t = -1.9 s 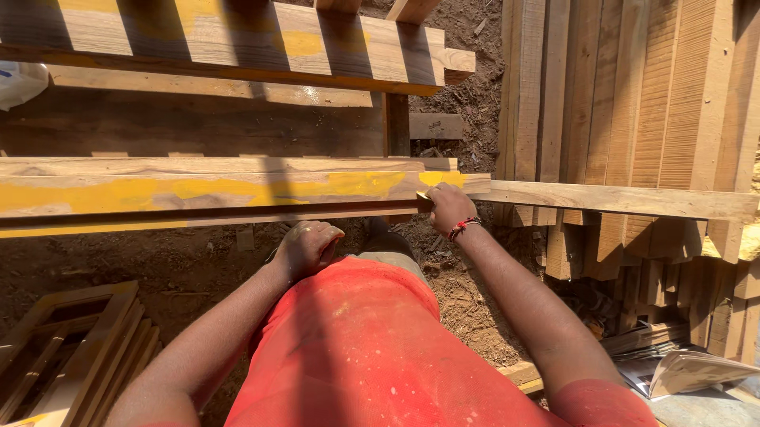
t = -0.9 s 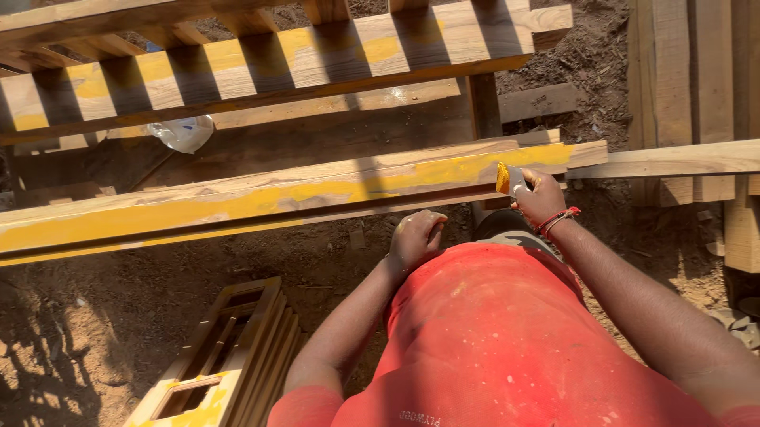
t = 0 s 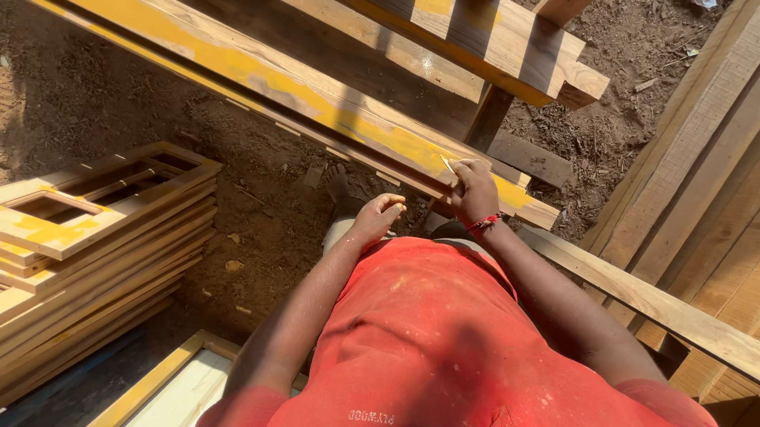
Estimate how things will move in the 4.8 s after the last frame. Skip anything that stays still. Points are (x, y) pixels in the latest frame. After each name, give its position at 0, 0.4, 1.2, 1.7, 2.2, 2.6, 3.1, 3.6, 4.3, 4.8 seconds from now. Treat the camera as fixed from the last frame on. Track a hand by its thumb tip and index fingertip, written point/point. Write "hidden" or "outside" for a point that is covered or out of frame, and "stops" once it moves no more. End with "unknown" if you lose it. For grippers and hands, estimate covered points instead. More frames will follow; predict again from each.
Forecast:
small metal putty scraper: (450, 167) (447, 171) (484, 168) (403, 172) (461, 204) (478, 227) (477, 204) (376, 121) (413, 153) (382, 165)
left hand: (402, 205)/(404, 197) (371, 200)/(376, 187) (350, 195)/(360, 185) (364, 198)/(373, 184) (387, 197)/(398, 184) (424, 199)/(453, 182) (424, 237)/(439, 231) (359, 179)/(364, 164) (358, 221)/(356, 207) (355, 233)/(355, 220)
right hand: (458, 183)/(455, 165) (452, 188)/(449, 163) (477, 178)/(486, 178) (410, 180)/(406, 172) (461, 213)/(466, 198) (475, 237)/(483, 223) (477, 207)/(481, 200) (382, 132)/(379, 115) (422, 170)/(418, 150) (388, 171)/(378, 162)

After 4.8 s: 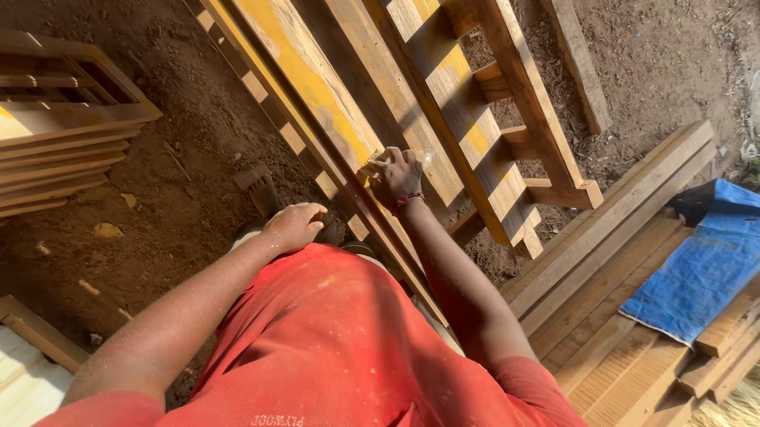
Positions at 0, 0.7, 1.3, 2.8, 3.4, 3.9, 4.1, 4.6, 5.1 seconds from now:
small metal putty scraper: (373, 171) (403, 188) (429, 210) (363, 116) (364, 94) (343, 94) (371, 127) (345, 54) (332, 33)
left hand: (321, 224)/(322, 209) (307, 208)/(308, 191) (323, 185)/(329, 168) (238, 46)/(250, 12) outside outside outside outside outside
right hand: (375, 179)/(371, 166) (404, 202)/(398, 195) (426, 216)/(430, 208) (361, 125)/(368, 116) (358, 101)/(370, 89) (337, 109)/(347, 97) (365, 134)/(373, 134) (335, 56)/(342, 64) (319, 48)/(337, 32)

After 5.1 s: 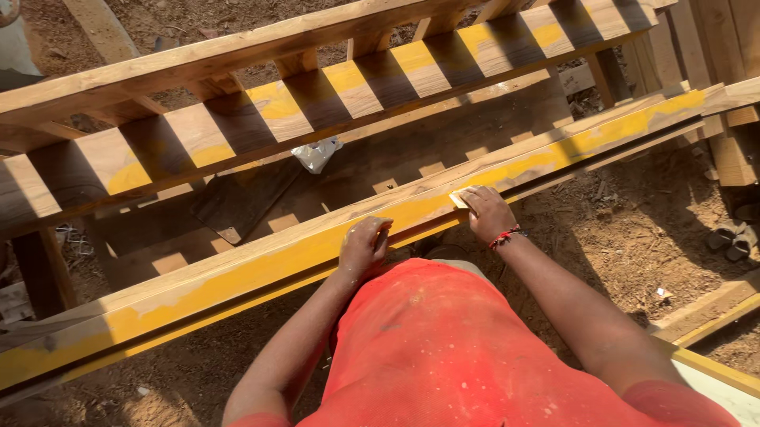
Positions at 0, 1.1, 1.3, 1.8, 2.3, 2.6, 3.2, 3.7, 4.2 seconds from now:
small metal putty scraper: (461, 198) (404, 229) (448, 207) (446, 204) (445, 209) (484, 182) (410, 221) (475, 200) (437, 242)
left hand: (387, 232)/(390, 222) (380, 241)/(383, 231) (377, 242)/(380, 232) (385, 248)/(388, 240) (388, 243)/(391, 235) (392, 243)/(394, 233) (371, 238)/(377, 229) (402, 253)/(404, 244) (416, 227)/(421, 230)
right hand: (472, 212)/(463, 194) (421, 234)/(416, 230) (457, 221)/(447, 201) (462, 210)/(452, 194) (462, 220)/(453, 210) (484, 189)/(487, 185) (421, 222)/(413, 215) (485, 205)/(474, 192) (447, 239)/(432, 235)

